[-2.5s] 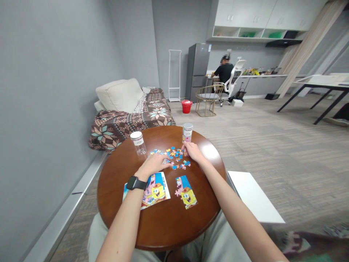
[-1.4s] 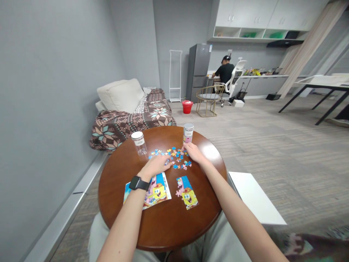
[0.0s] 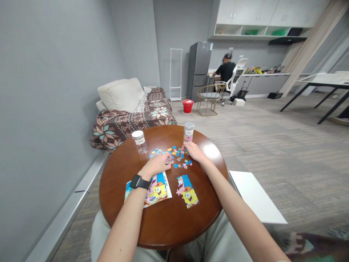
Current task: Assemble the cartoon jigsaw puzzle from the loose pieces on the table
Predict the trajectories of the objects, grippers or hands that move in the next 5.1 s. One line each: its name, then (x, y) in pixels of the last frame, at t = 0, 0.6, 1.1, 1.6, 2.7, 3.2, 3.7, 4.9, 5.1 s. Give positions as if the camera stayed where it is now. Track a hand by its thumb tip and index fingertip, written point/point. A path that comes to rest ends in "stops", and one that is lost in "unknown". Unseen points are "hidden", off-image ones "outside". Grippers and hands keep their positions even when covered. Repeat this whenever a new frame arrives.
right hand: (184, 143)/(183, 151) (186, 144)/(184, 146) (188, 145)/(185, 146) (190, 145)/(187, 146) (188, 146)/(185, 148) (187, 147)/(184, 150) (188, 151)/(183, 151) (189, 155)/(182, 152) (189, 155)/(181, 153)

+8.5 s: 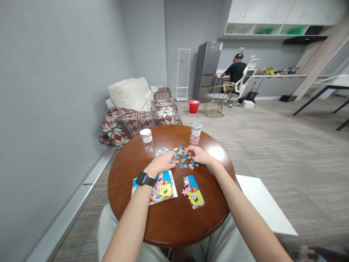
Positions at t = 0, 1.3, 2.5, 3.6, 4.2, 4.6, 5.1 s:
left hand: (174, 162)/(175, 160) (173, 162)/(175, 160) (173, 162)/(176, 161) (174, 163)/(175, 162) (176, 162)/(177, 156) (178, 160)/(178, 152) (179, 161)/(180, 155)
right hand: (194, 158)/(185, 156) (191, 157)/(185, 156) (186, 159)/(185, 156) (191, 155)/(184, 149) (184, 154)/(185, 153) stops

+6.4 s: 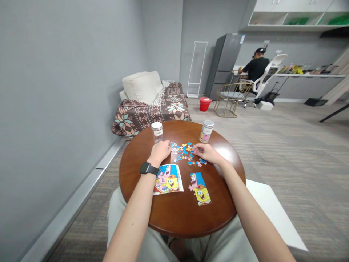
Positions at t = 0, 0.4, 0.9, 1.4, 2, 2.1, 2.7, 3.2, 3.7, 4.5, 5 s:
left hand: (170, 146)/(170, 147) (164, 147)/(168, 147) (165, 147)/(168, 148) (163, 147)/(166, 147) (168, 147)/(172, 146) (168, 147)/(171, 145) (179, 151)/(172, 147) (182, 159)/(175, 147) (184, 161)/(175, 149) (189, 159)/(177, 149) (188, 159)/(178, 149)
right hand: (195, 153)/(191, 151) (201, 152)/(193, 150) (200, 154)/(195, 153) (200, 148)/(196, 145) (199, 150)/(193, 145) (199, 150)/(193, 145) (190, 159)/(188, 148) (194, 161)/(190, 149) (194, 159)/(189, 149) (197, 156)/(192, 148) (202, 158)/(193, 148)

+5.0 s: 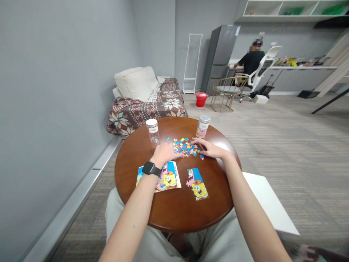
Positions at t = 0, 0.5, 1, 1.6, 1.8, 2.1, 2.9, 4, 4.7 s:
small jigsaw piece: hidden hidden hidden hidden hidden (200, 145) (199, 146) (194, 142) (188, 144)
left hand: (185, 156)/(174, 146) (174, 159)/(174, 146) (178, 157)/(175, 144) (179, 153)/(173, 146) (179, 153)/(173, 146) (179, 153)/(173, 146) (179, 152)/(173, 146) (184, 148)/(182, 145) (188, 148)/(187, 150)
right hand: (199, 154)/(190, 145) (199, 156)/(191, 146) (198, 157)/(191, 146) (198, 151)/(198, 148) (200, 149)/(198, 147) (203, 149)/(199, 146) (201, 152)/(198, 149) (192, 147)/(192, 146) (190, 146)/(187, 144)

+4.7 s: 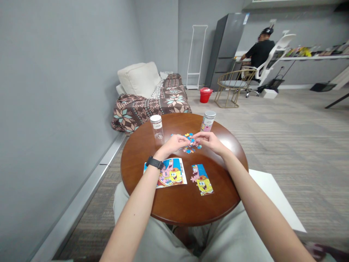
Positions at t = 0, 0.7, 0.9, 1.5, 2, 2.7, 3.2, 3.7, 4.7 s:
small jigsaw piece: (193, 140) (193, 141) (193, 142) (193, 143) (192, 144) (192, 149) (193, 162) stops
left hand: (192, 144)/(191, 146) (194, 145)/(193, 149) (194, 147)/(193, 151) (193, 147)/(192, 149) (195, 149)/(192, 150) (195, 154)/(191, 156) (193, 168)/(189, 168) (195, 172)/(190, 171) (192, 172)/(189, 172)
right hand: (194, 141)/(191, 139) (194, 143)/(192, 141) (194, 143)/(192, 142) (193, 146)/(192, 144) (193, 149)/(192, 146) (193, 153)/(191, 149) (198, 164)/(195, 164) stops

